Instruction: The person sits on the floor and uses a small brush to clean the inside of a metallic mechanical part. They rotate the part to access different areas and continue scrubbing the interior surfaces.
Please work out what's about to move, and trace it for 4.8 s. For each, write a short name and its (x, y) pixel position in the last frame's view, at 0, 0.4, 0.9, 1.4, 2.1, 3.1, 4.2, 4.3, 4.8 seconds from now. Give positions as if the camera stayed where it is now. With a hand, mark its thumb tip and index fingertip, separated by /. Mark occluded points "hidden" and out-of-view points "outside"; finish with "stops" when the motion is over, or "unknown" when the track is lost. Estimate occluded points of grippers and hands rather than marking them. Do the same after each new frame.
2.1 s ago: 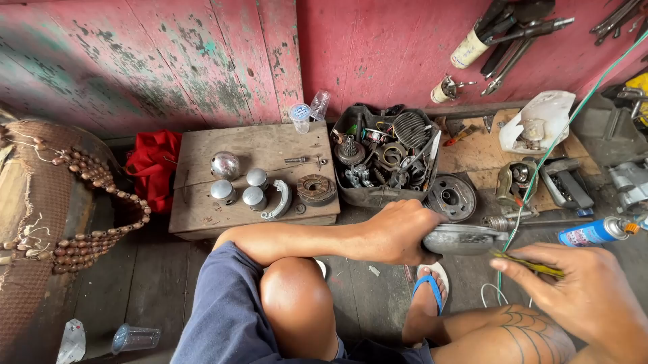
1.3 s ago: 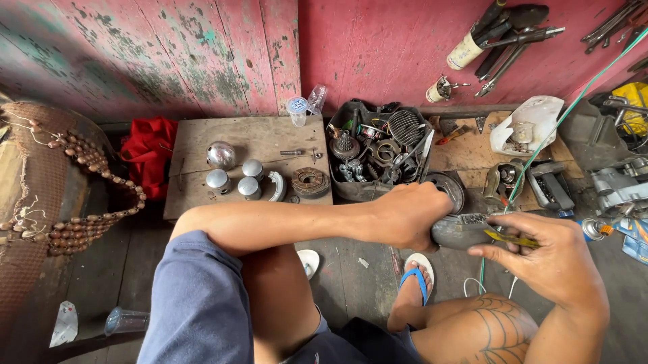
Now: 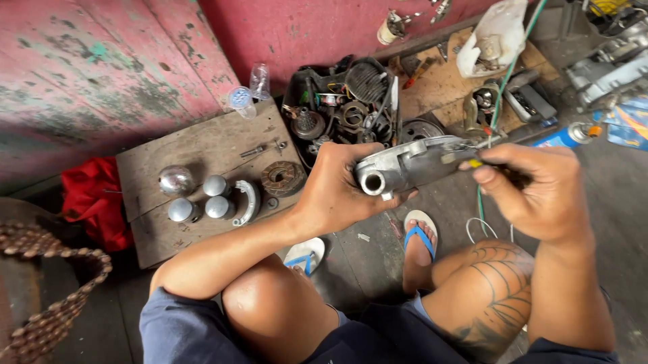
round silver metal engine cover: (417, 166) (447, 160) (508, 171) (438, 205) (407, 190) (405, 190) (417, 192) (416, 189) (428, 191)
small yellow-handled wire brush: (476, 164) (521, 165) (517, 178) (513, 191) (470, 181) (467, 179) (472, 184) (479, 178) (480, 183)
left hand: (413, 194)/(401, 178) (430, 196)/(417, 178) (480, 205)/(478, 178) (440, 240)/(431, 214) (404, 220)/(403, 197) (406, 216)/(387, 207) (416, 222)/(409, 199) (418, 218)/(402, 204) (429, 222)/(413, 206)
right hand: (474, 168)/(470, 164) (516, 168)/(519, 176) (563, 177)/(566, 189) (513, 200)/(523, 210) (470, 189)/(477, 193) (466, 189)/(473, 198) (471, 192)/(481, 206) (479, 184)/(486, 194) (482, 191)/(487, 202)

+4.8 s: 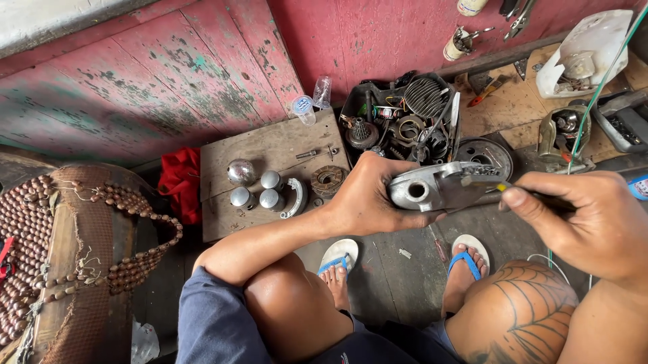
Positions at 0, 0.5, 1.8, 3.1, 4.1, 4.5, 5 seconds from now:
round silver metal engine cover: (441, 186) (440, 186) (438, 189) (439, 192) (446, 196) (453, 200) (453, 202)
small yellow-handled wire brush: (508, 189) (512, 191) (518, 191) (536, 195) (526, 197) (544, 200) (537, 201)
left hand: (439, 216)/(426, 200) (435, 215)/(427, 198) (433, 220)/(424, 199) (429, 223)/(429, 199) (431, 230)/(438, 199) (437, 235)/(446, 203) (441, 235)/(455, 199)
right hand: (508, 197)/(515, 211) (509, 196)/(509, 205) (517, 196)/(520, 215) (536, 198)/(534, 219) (521, 202)/(528, 225) (541, 206)/(540, 224) (535, 207)/(533, 228)

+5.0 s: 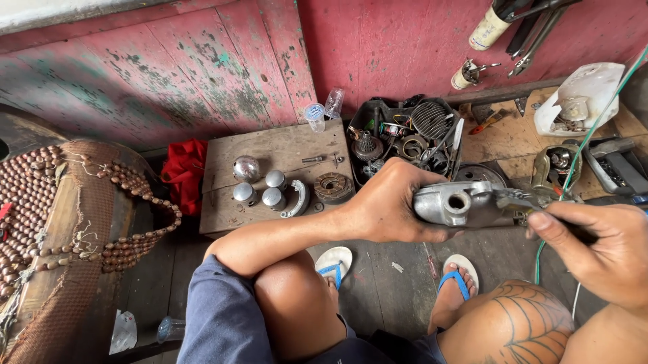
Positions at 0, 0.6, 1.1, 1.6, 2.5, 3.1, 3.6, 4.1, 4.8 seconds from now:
left hand: (448, 233)/(463, 202) (447, 233)/(449, 210) (442, 236)/(454, 211) (445, 241)/(452, 215) (450, 238)/(454, 216) (447, 240)/(453, 214) (448, 238)/(457, 215) (447, 236)/(457, 210) (456, 234)/(457, 209)
right hand: (534, 218)/(531, 238) (533, 215)/(532, 239) (525, 222)/(521, 240) (522, 222)/(522, 243) (527, 225)/(526, 249) (536, 224)/(534, 250) (533, 225)/(529, 245) (522, 220)/(521, 240) (536, 218)/(530, 240)

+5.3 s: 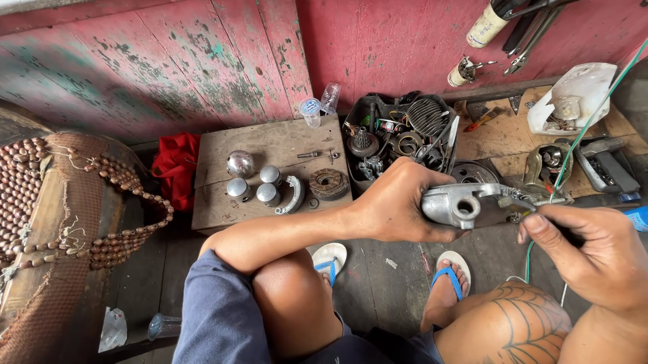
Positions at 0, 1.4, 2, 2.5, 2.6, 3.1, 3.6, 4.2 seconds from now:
small yellow-handled wire brush: (531, 214) (537, 215) (538, 218) (546, 219) (546, 220) (539, 219) stops
left hand: (454, 234)/(460, 210) (455, 232)/(462, 204) (453, 230)/(469, 198) (464, 232)/(462, 207) (460, 231)/(444, 214) (458, 233)/(457, 214) stops
right hand: (528, 218)/(524, 243) (537, 219)/(534, 247) (532, 222)/(527, 243) (533, 220)/(537, 250) (534, 225)/(527, 247) stops

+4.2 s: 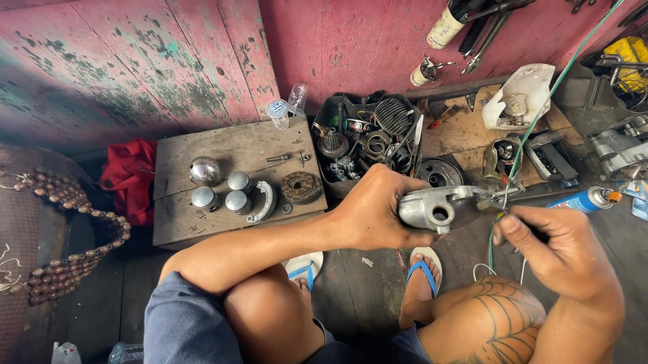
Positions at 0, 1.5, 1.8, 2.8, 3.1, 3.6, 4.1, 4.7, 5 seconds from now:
small yellow-handled wire brush: (503, 215) (511, 207) (503, 213) (511, 213) (516, 213) (517, 217) (516, 218) (520, 207) (509, 211)
left hand: (435, 236)/(437, 216) (442, 230)/(447, 205) (440, 234)/(440, 212) (441, 237)/(444, 212) (444, 236)/(440, 214) (444, 240)/(439, 222) (443, 241)/(441, 221) (449, 232)/(444, 211) (445, 234)/(442, 212)
right hand: (503, 223)/(498, 245) (506, 219)/(501, 233) (506, 220)/(499, 241) (513, 221)/(503, 239) (519, 219)/(509, 238) (519, 224)/(512, 244) (516, 226)/(509, 243) (521, 214)/(511, 238) (510, 221)/(503, 241)

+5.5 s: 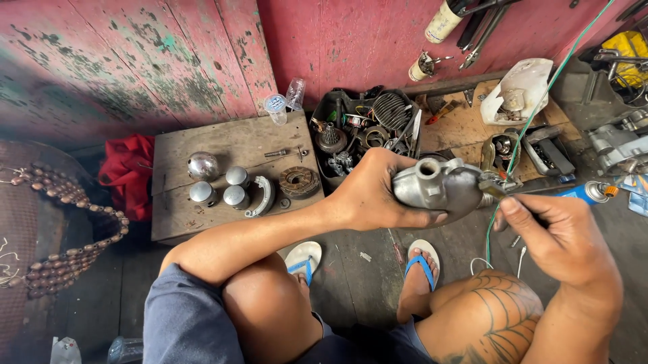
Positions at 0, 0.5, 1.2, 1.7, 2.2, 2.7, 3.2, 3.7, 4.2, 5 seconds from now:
round silver metal engine cover: (440, 188) (422, 181) (476, 150) (411, 162) (353, 176) (347, 176) (359, 184) (349, 176) (360, 168) (363, 179)
small yellow-handled wire brush: (505, 198) (543, 156) (516, 212) (520, 146) (376, 206) (383, 189) (371, 189) (370, 204) (398, 198) (387, 206)
left hand: (443, 216)/(438, 200) (438, 181)/(430, 170) (451, 134)/(471, 125) (365, 148)/(397, 137) (329, 170)/(348, 167) (325, 169)/(345, 170) (337, 173)/(355, 175) (322, 170)/(340, 167) (342, 156)/(359, 159) (343, 165)/(364, 167)
right hand: (505, 206)/(499, 229) (512, 170)/(517, 167) (575, 117)/(549, 149) (529, 155)/(526, 143) (385, 218)/(385, 213) (398, 199)/(395, 199) (386, 199)/(375, 188) (383, 215)/(372, 203) (411, 209)/(405, 204) (402, 218)/(391, 207)

